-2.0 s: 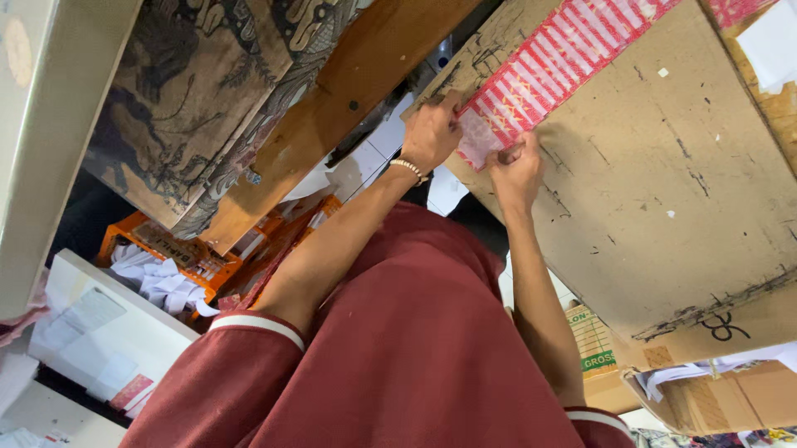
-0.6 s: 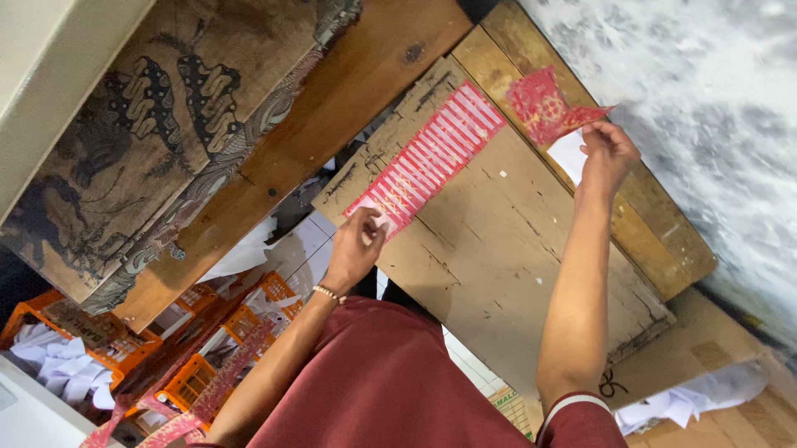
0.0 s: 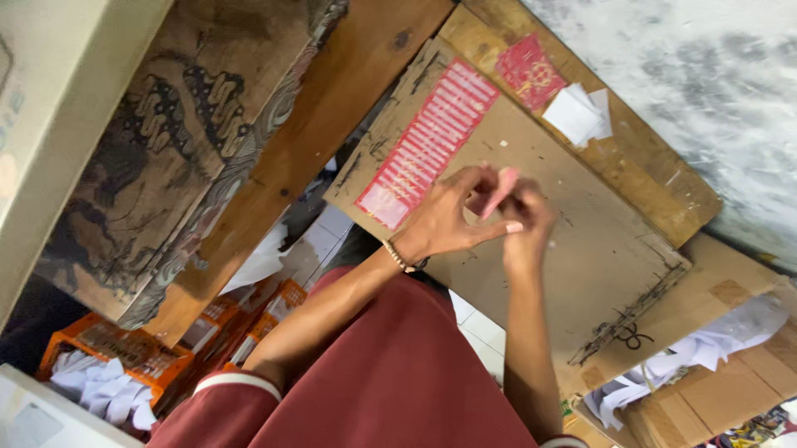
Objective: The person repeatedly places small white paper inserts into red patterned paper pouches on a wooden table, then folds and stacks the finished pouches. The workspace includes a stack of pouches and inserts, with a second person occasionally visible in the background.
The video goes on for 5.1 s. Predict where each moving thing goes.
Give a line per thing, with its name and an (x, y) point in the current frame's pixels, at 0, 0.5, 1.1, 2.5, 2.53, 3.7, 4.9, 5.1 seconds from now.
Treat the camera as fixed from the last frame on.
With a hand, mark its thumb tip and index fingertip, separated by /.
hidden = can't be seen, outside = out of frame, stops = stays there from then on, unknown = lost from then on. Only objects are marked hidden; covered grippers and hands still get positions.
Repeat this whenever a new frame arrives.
red patterned pouch: (496, 192) (373, 242) (380, 209) stops
small white paper insert: hidden hidden hidden (570, 110) (570, 111) (410, 253) (378, 213) (379, 213)
left hand: (499, 223)/(485, 185) (374, 240)/(379, 228) (362, 204)/(359, 191) (335, 276)/(322, 276) (336, 276)/(323, 277) (406, 239)/(407, 236) (366, 208)/(364, 191) (367, 210)/(362, 191)
right hand: (506, 201)/(506, 188) (383, 250)/(382, 236) (401, 216)/(407, 206) (563, 119)/(573, 108) (564, 119)/(573, 110) (412, 252)/(417, 248) (399, 217)/(405, 207) (402, 218)/(408, 208)

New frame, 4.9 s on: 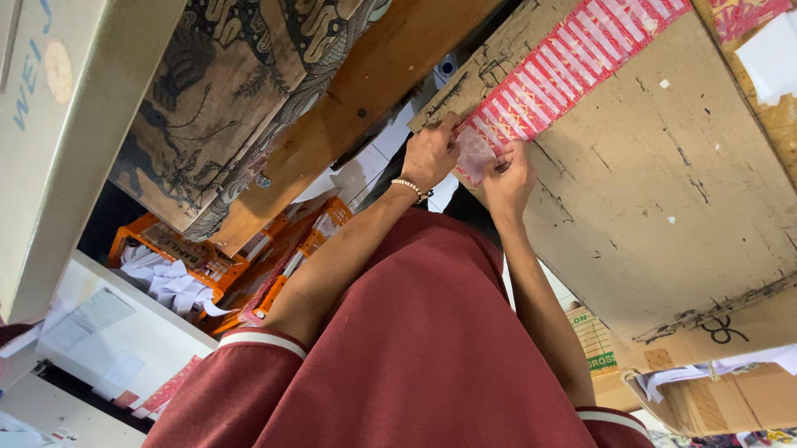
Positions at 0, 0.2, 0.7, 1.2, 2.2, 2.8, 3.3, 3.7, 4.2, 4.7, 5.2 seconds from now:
stack of white paper inserts: (772, 57) (772, 57) (772, 57) outside outside outside stops
red patterned pouch: (745, 12) (745, 12) (745, 12) (745, 12) (745, 12) (745, 12) outside outside (734, 152) (642, 157) (699, 77)
left hand: (456, 144)/(457, 122) (456, 146)/(453, 122) (458, 158)/(447, 134) (471, 181)/(464, 164) (492, 195)/(482, 179) (491, 196)/(481, 179) (472, 202)/(458, 187) (508, 192)/(497, 172) (713, 161)/(701, 122) (637, 126)/(643, 121) (680, 46)/(707, 8)
right hand: (492, 159)/(504, 149) (496, 162)/(508, 151) (710, 102)/(758, 69) (765, 85)/(794, 61) (776, 54)/outside (768, 9)/outside outside outside (727, 143)/(748, 146) (634, 161)/(654, 137) (676, 90)/(708, 80)

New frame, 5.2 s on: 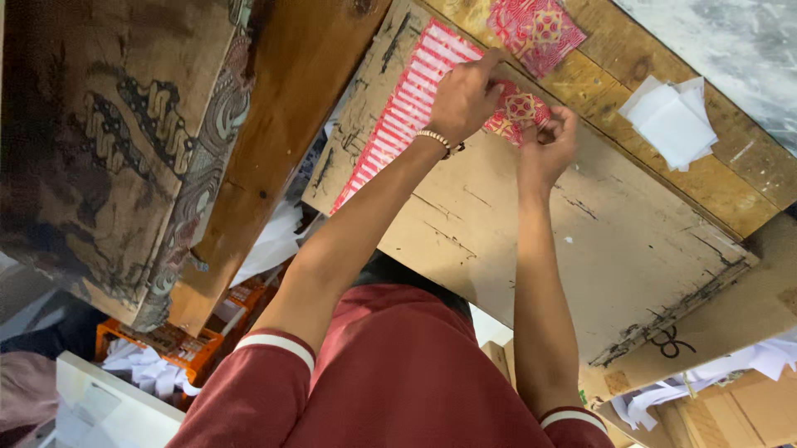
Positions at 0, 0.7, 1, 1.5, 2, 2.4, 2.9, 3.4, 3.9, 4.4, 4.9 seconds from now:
small white paper insert: hidden hidden hidden hidden hidden hidden (690, 144) (747, 177) (564, 178) (516, 118) (522, 102)
left hand: (500, 87)/(506, 54) (500, 83)/(499, 47) (480, 121)/(477, 92) (475, 171)/(470, 145) (514, 189)/(514, 167) (602, 163)/(617, 134) (651, 143)/(681, 110) (654, 139)/(676, 121) (568, 178)/(570, 170) (499, 110)/(496, 92) (492, 89)/(500, 60)
right hand: (526, 120)/(548, 106) (603, 135)/(630, 125) (665, 145)/(688, 136) (683, 141)/(686, 140) (707, 154)/(710, 156) (699, 152)/(708, 146) (684, 148)/(689, 145) (741, 184)/(745, 177) (557, 184)/(582, 170) (525, 126)/(548, 109) (532, 109)/(562, 95)

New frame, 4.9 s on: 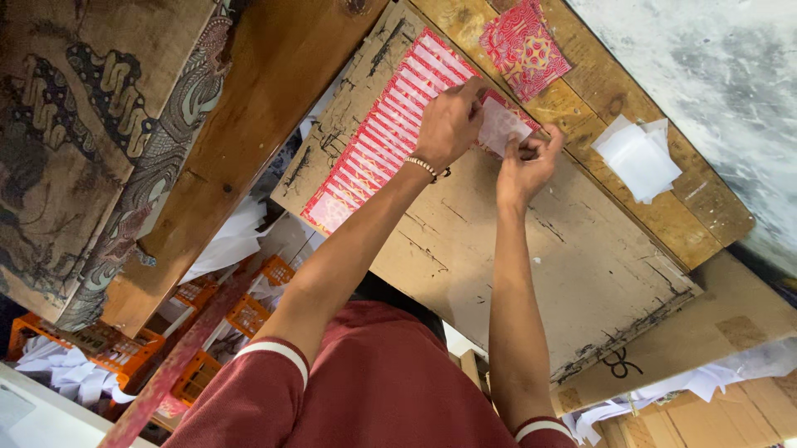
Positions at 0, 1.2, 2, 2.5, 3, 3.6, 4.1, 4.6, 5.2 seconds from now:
red patterned pouch: (526, 51) (517, 37) (527, 152) (486, 162) (496, 144) (487, 146) stops
small white paper insert: hidden hidden hidden hidden hidden hidden hidden (650, 204) (677, 262)
left hand: (477, 112)/(487, 85) (429, 150)/(417, 122) (517, 153)/(524, 149) (459, 145)/(461, 123) (470, 132)/(474, 96) (453, 188)/(455, 156) (481, 198)/(485, 169) (632, 218)/(639, 190) (638, 182)/(634, 184)
right hand: (511, 135)/(539, 126) (525, 57)/(529, 51) (528, 176)/(553, 153) (492, 172)/(501, 169) (504, 166)/(533, 149) (632, 186)/(647, 186) (643, 196)/(648, 192) (647, 213)/(653, 211) (659, 267)/(669, 267)

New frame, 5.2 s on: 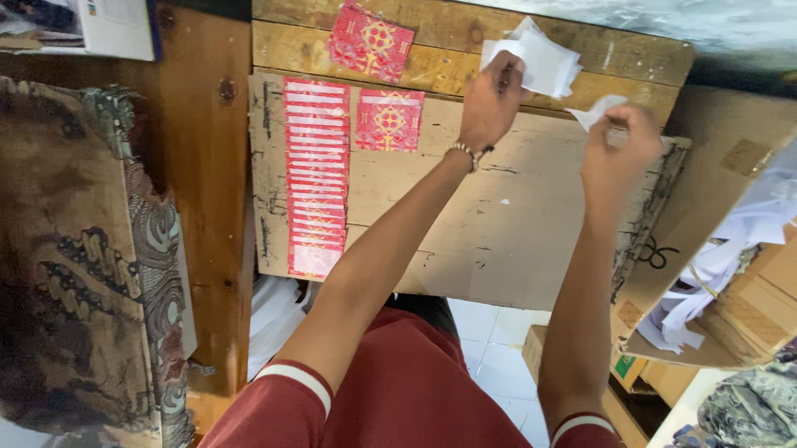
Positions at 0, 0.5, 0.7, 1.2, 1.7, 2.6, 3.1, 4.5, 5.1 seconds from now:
small white paper insert: (596, 112) (592, 177) (519, 147) (384, 147) (382, 113) (352, 111) (352, 111) hidden hidden
red patterned pouch: (371, 42) (371, 42) (371, 42) (371, 42) (371, 42) (371, 42) (369, 22) (391, 124) (384, 125)
left hand: (523, 65)/(525, 69) (506, 77)/(490, 67) (508, 145)/(507, 129) (385, 144)/(390, 132) (367, 110)/(358, 88) (337, 145)/(318, 132) (316, 138)/(301, 128) (367, 132)/(354, 111) (385, 164)/(365, 144)
right hand: (603, 127)/(607, 121) (597, 182)/(601, 180) (515, 165)/(521, 158) (401, 153)/(412, 126) (413, 124)/(432, 94) (371, 45)/(368, 21) (385, 22)/(381, 20) (415, 132)/(422, 120) (539, 78)/(552, 70)

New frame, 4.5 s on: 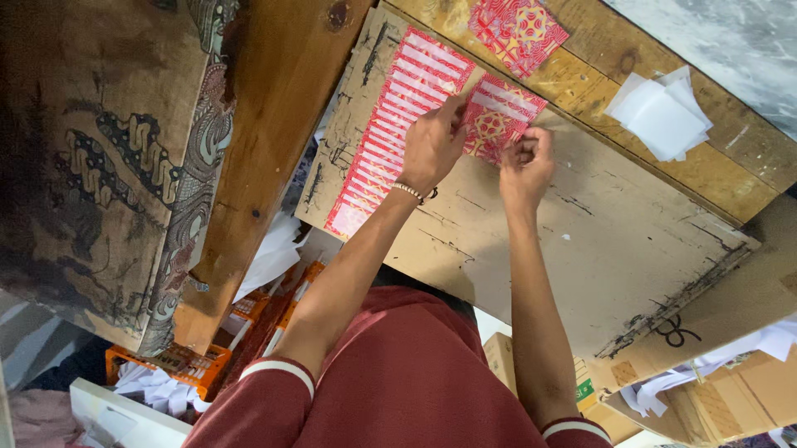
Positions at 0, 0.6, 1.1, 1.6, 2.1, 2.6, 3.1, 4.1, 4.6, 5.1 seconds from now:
small white paper insert: hidden hidden (669, 130) (577, 208) (478, 179) (492, 136) (487, 129) stops
red patterned pouch: (519, 30) (519, 30) (519, 30) (519, 30) (519, 30) (519, 30) (519, 30) (519, 18) (504, 159) (477, 169)
left hand: (466, 128)/(463, 102) (471, 168)/(461, 141) (499, 198)/(501, 170) (552, 218)/(543, 171) (465, 166)/(458, 145) (465, 123)/(467, 94) (469, 116)/(464, 92) (463, 155)/(431, 126) (522, 176)/(521, 151) (459, 165)/(461, 144)
right hand: (508, 143)/(522, 135) (657, 141)/(676, 139) (660, 135)/(666, 132) (568, 206)/(576, 203) (490, 174)/(502, 155) (512, 133)/(529, 118) (532, 122)/(554, 113) (550, 13)/(548, 7) (509, 173)/(519, 160) (490, 179)/(494, 168)

